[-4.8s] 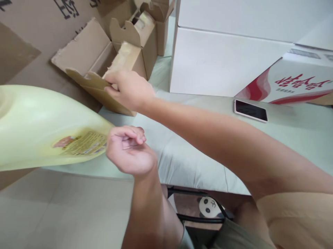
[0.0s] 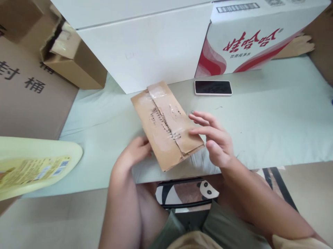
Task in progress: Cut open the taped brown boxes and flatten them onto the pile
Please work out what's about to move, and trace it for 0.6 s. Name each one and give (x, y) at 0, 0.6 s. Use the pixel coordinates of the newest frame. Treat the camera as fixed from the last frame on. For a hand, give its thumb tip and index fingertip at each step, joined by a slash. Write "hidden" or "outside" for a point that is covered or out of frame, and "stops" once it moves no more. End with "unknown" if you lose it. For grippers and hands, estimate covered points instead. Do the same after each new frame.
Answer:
taped brown cardboard box: (166, 127) (157, 143)
left hand: (158, 140)/(152, 142) (134, 128)/(125, 115)
right hand: (205, 143)/(188, 135) (190, 152)/(181, 148)

